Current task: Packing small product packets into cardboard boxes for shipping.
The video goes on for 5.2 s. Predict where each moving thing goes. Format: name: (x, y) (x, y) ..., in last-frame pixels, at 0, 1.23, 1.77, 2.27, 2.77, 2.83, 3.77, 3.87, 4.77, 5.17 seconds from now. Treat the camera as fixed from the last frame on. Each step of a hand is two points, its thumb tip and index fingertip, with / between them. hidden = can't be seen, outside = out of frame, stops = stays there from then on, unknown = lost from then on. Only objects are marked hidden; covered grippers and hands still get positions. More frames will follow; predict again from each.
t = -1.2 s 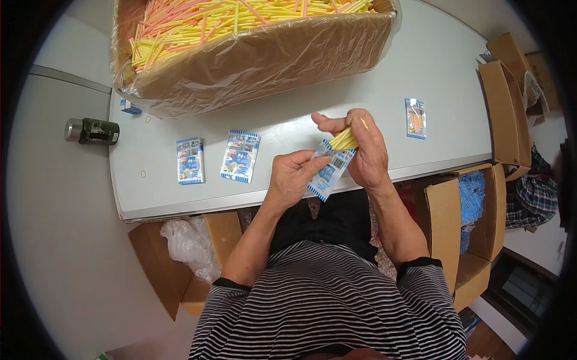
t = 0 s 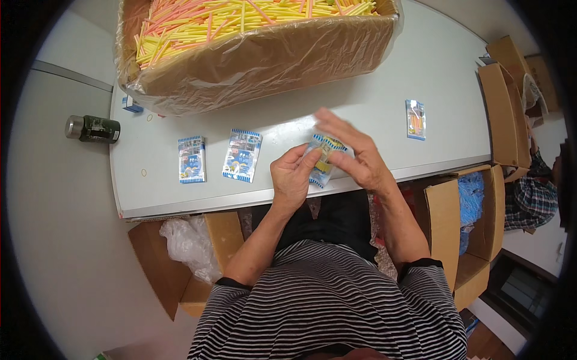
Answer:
blue and clear packet: (325, 158) (399, 126) stops
bunch of yellow sticks: (327, 156) (398, 128) stops
blue and clear packet: (243, 155) (251, 147) (242, 138) (220, 137) (312, 121) (293, 115) (317, 166) (319, 166) (318, 160) (314, 152)
bunch of pink sticks: hidden hidden hidden (280, 2) (320, 158) (330, 112) (345, 115) (340, 120) (319, 159) (315, 152)
left hand: (315, 152)/(318, 143) (238, 141)/(233, 143) (238, 142)/(235, 142) (198, 138)/(213, 139) (301, 113)/(305, 123) (278, 106)/(285, 113) (314, 159)/(314, 163) (316, 159)/(317, 164) (320, 156)/(321, 145) (303, 145)/(302, 137)
right hand: (334, 150)/(325, 117) outside outside outside/(300, 22) (314, 135)/(310, 143) (322, 117)/(315, 120) (356, 98)/(343, 97) (353, 102)/(339, 101) (326, 123)/(305, 130) (317, 151)/(312, 138)

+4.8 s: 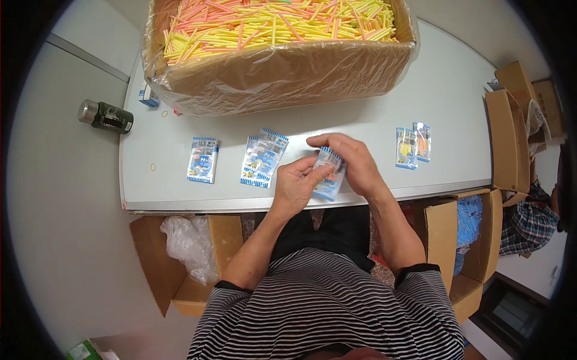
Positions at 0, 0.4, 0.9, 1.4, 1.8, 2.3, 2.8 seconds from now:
blue and clear packet: (328, 174) (325, 165) (398, 154) stops
bunch of pink sticks: (329, 172) (325, 165) (397, 155) stops
blue and clear packet: (260, 160) (260, 160) (260, 160) (261, 158) (258, 157) (251, 146) (252, 149)
left hand: (330, 169)/(331, 159) (315, 158)/(314, 150) (269, 154)/(252, 147) (266, 153)/(259, 153) (264, 153)/(259, 155) (256, 153)/(251, 154) (258, 158)/(254, 156)
right hand: (339, 138)/(319, 144) (327, 165)/(323, 151) (401, 141)/(412, 137) outside outside outside outside

